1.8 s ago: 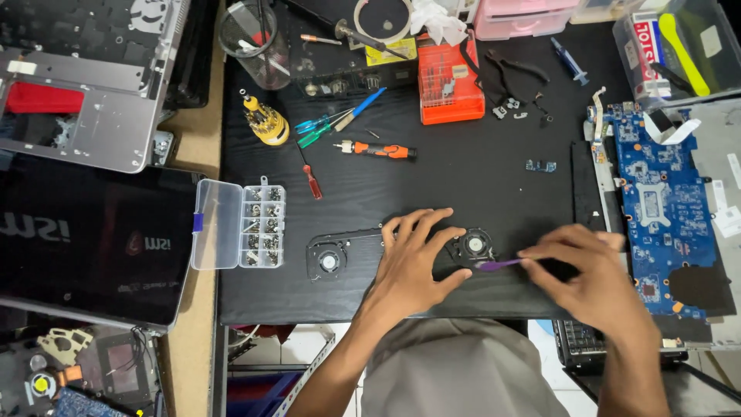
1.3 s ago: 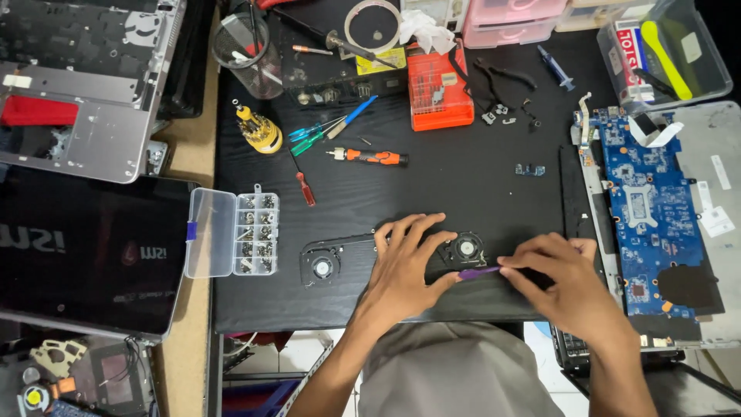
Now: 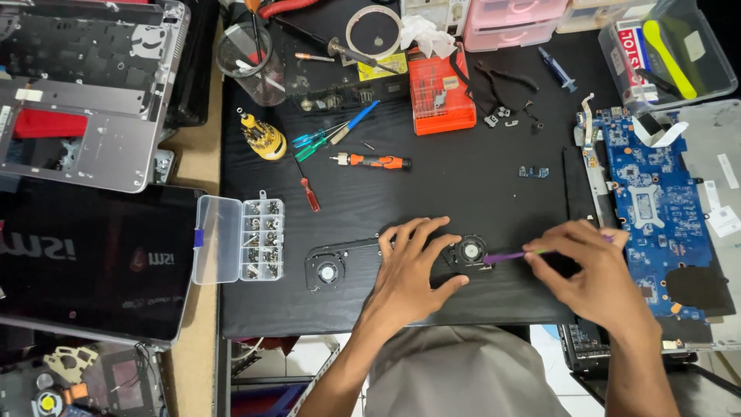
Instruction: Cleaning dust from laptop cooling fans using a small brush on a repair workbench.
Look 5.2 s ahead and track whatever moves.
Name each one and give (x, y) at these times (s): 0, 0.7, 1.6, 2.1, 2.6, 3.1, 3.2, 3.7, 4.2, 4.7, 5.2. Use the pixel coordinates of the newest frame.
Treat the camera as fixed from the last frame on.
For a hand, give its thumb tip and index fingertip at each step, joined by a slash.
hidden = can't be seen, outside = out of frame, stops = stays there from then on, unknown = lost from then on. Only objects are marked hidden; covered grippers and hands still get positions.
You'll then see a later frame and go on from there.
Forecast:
purple toothbrush: (544, 249) (520, 245) (520, 249) (516, 262) (541, 257) (521, 252) (514, 253) (509, 252) (513, 247) (509, 262) (520, 270)
right hand: (530, 258)/(526, 252) (505, 256)/(502, 247) (502, 257)/(504, 246) (499, 266)/(497, 262) (523, 254)/(522, 249) (506, 256)/(508, 247) (499, 259)/(500, 253) (491, 260)/(492, 256) (497, 256)/(499, 249) (496, 274)/(494, 267) (504, 277)/(505, 271)

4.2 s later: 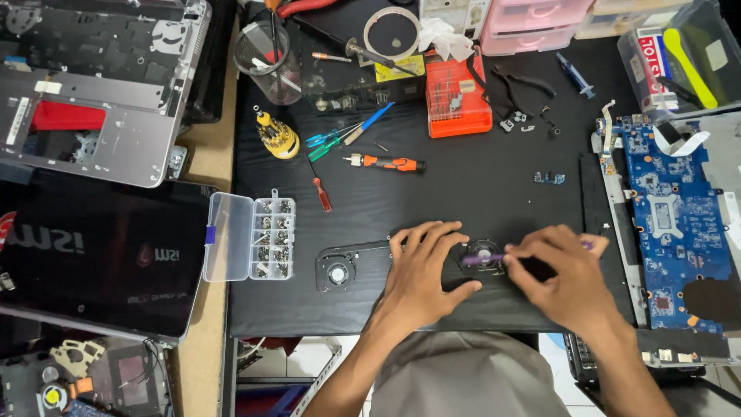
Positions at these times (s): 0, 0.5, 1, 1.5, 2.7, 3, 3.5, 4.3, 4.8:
purple toothbrush: (526, 254) (521, 269) (532, 278) (554, 278) (542, 264) (536, 261) (531, 255) (530, 269) (535, 262)
left hand: (478, 285)/(466, 242) (477, 285)/(465, 246) (476, 286)/(469, 247) (470, 278)/(470, 246) (472, 281)/(471, 248) (471, 280)/(470, 247) (471, 282)/(463, 255) stops
right hand: (509, 262)/(511, 256) (508, 280)/(506, 273) (516, 284)/(517, 278) (541, 284)/(540, 278) (525, 272)/(523, 269) (520, 274)/(518, 265) (512, 263)/(517, 254) (516, 278)/(512, 275) (519, 270)/(518, 264)

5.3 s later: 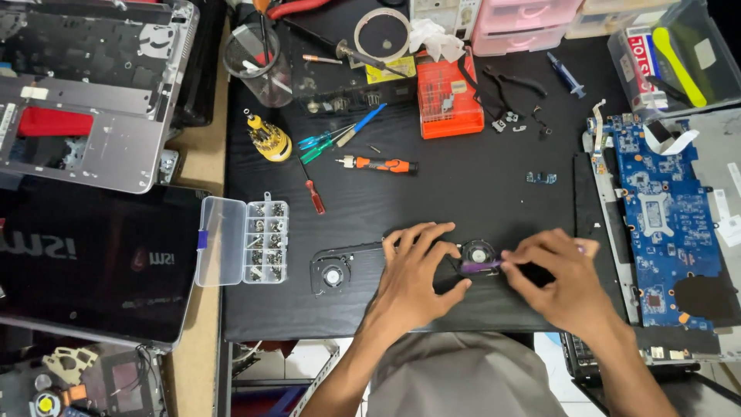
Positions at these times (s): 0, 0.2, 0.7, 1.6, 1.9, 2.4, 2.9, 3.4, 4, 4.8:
purple toothbrush: (521, 258) (532, 245) (539, 252) (550, 244) (552, 240) (549, 255) (525, 290) (535, 294) (523, 291) (529, 300)
left hand: (467, 281)/(456, 260) (467, 282)/(456, 261) (466, 278)/(472, 262) (470, 276)/(482, 258) (466, 278)/(478, 257) (487, 280)/(474, 248) (490, 274)/(482, 253) (490, 274)/(491, 260) (492, 277)/(476, 265) (490, 280)/(473, 258)
right hand: (506, 271)/(507, 263) (513, 253)/(515, 247) (525, 262)/(524, 256) (532, 256)/(530, 248) (534, 250)/(531, 244) (541, 264)/(530, 249) (522, 299)/(519, 275) (531, 302)/(525, 281) (519, 298)/(514, 275) (525, 306)/(520, 296)

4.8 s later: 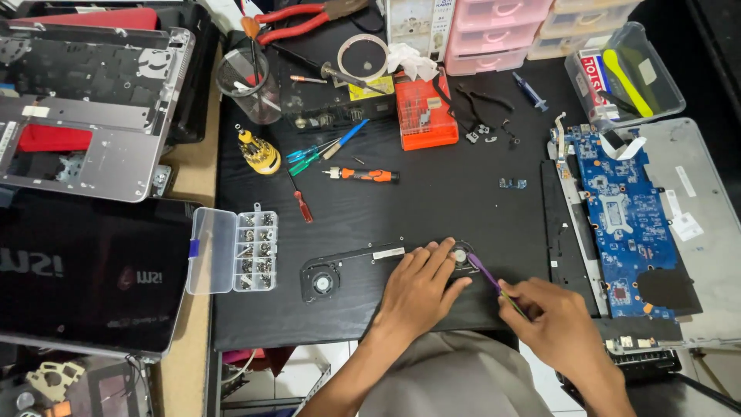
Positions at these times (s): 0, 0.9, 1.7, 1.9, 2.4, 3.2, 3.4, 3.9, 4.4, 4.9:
purple toothbrush: (507, 298) (503, 284) (499, 283) (513, 289) (516, 285) (519, 250) (521, 242) (516, 231) (513, 230) (509, 228)
right hand: (503, 303)/(498, 295) (497, 288)/(493, 270) (492, 287)/(488, 273) (509, 294)/(507, 285) (513, 290)/(508, 276) (523, 257)/(502, 243) (526, 254)/(500, 239) (532, 247)/(497, 231) stops

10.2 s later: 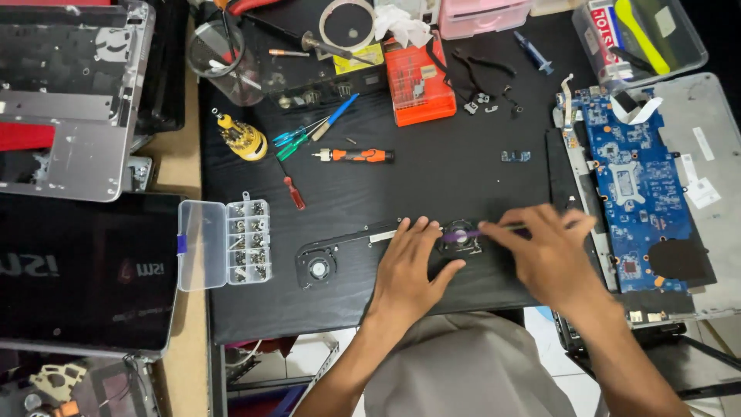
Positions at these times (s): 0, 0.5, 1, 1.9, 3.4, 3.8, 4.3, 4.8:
purple toothbrush: (509, 227) (533, 241) (540, 222) (533, 224) (504, 226) (524, 241) (519, 255) (525, 229)
left hand: (461, 261)/(439, 229) (459, 258)/(448, 225) (458, 259)/(445, 220) (459, 262)/(449, 222) (424, 236)/(428, 225) stops
right hand: (526, 241)/(485, 225) (559, 257)/(513, 236) (568, 239)/(522, 218) (560, 236)/(517, 225) (525, 238)/(482, 233) (543, 252)/(503, 243) (537, 255)/(504, 250) (532, 233)/(511, 222)

